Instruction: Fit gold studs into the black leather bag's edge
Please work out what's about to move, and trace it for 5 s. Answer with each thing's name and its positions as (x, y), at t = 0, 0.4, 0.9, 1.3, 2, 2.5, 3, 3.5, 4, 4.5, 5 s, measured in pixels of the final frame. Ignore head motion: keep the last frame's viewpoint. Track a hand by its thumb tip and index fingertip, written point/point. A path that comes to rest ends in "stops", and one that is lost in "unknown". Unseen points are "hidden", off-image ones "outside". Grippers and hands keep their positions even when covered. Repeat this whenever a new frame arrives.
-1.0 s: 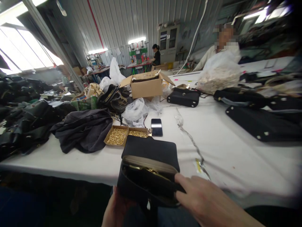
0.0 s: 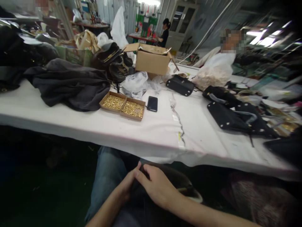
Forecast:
black leather bag: (163, 192) (151, 213) (157, 209) (157, 204) (154, 204) (154, 206) (153, 207) (153, 207) (156, 204) (156, 207) (153, 202)
left hand: (138, 161)/(149, 176) (133, 190)/(131, 178) (135, 181)/(139, 173) (134, 173)/(141, 173) (131, 176)/(136, 174) (132, 180)/(134, 177) (132, 177)/(135, 177) (133, 174)/(137, 175) (135, 181)/(137, 172) (136, 182)/(140, 172) (135, 178)/(140, 169)
right hand: (135, 171)/(141, 181) (141, 190)/(134, 187) (149, 184)/(145, 182) (148, 183)/(147, 187) (145, 179)/(141, 185) (143, 186)/(135, 185) (141, 186)/(137, 184) (142, 185)/(138, 179) (147, 186)/(142, 179) (143, 187)/(142, 184) (141, 184)/(139, 183)

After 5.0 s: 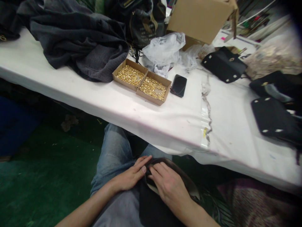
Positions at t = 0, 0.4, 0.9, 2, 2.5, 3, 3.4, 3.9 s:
black leather bag: (164, 197) (163, 197) (162, 196) (163, 201) (149, 171) (159, 172) (166, 189) (165, 200)
left hand: (146, 168)/(151, 157) (146, 165)/(150, 157) (146, 164)/(147, 156) (140, 174)/(142, 164) unknown
right hand: (152, 175)/(149, 172) (151, 169)/(147, 166) (150, 166)/(147, 167) (150, 172)/(148, 173) (150, 167)/(151, 168) (153, 94)/(153, 92) (156, 85)/(158, 91) (149, 172)/(143, 170)

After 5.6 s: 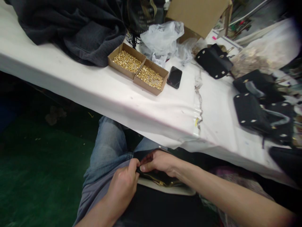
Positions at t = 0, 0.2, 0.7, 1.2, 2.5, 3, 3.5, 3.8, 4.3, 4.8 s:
left hand: (133, 172)/(138, 169) (133, 173)/(138, 169) (133, 175)/(138, 173) (132, 176)/(137, 175) (139, 166)/(143, 166) (140, 165)/(143, 167) (140, 166)/(143, 171) (139, 168)/(142, 171) (138, 170)/(142, 169) (140, 169)/(144, 164)

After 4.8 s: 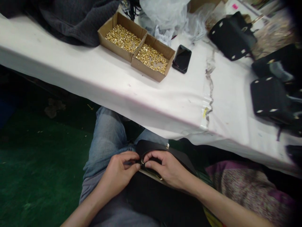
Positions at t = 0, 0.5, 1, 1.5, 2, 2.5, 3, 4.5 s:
black leather bag: (161, 189) (163, 188) (169, 189) (169, 187) (165, 182) (166, 180) (164, 181) (176, 195)
left hand: (139, 165)/(143, 160) (138, 162)/(145, 160) (147, 165)/(152, 160) (150, 168)/(155, 162) (146, 160)/(152, 157) (148, 158)/(153, 157) (143, 156)/(147, 158) (150, 165)/(147, 173)
right hand: (145, 163)/(144, 166) (145, 163)/(142, 162) (151, 160)/(150, 160) (152, 158)/(153, 158) (157, 163)/(151, 156) (156, 155)/(155, 152) (153, 153)/(147, 153) (155, 164)/(157, 167)

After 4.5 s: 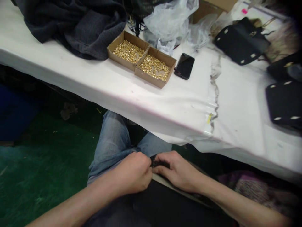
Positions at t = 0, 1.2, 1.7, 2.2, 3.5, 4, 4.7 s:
black leather bag: (172, 199) (170, 191) (172, 194) (173, 197) (168, 190) (163, 193) (157, 196)
left hand: (148, 167)/(145, 174) (147, 161)/(143, 168) unknown
right hand: (154, 166)/(155, 170) (151, 163)/(148, 164) (152, 162)/(150, 164) (153, 164)/(150, 166) (149, 159)/(147, 160) (146, 155)/(157, 165) (142, 159)/(146, 165)

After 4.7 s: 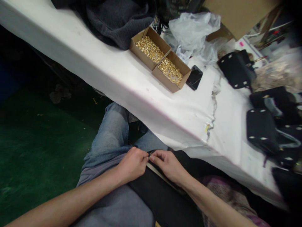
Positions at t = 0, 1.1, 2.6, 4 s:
left hand: (148, 158)/(142, 166) (146, 160)/(147, 164) (146, 159)/(149, 161) (152, 155)/(151, 161)
right hand: (150, 157)/(151, 163) (149, 157)/(147, 162) (152, 161)/(148, 160) (159, 160)/(154, 159)

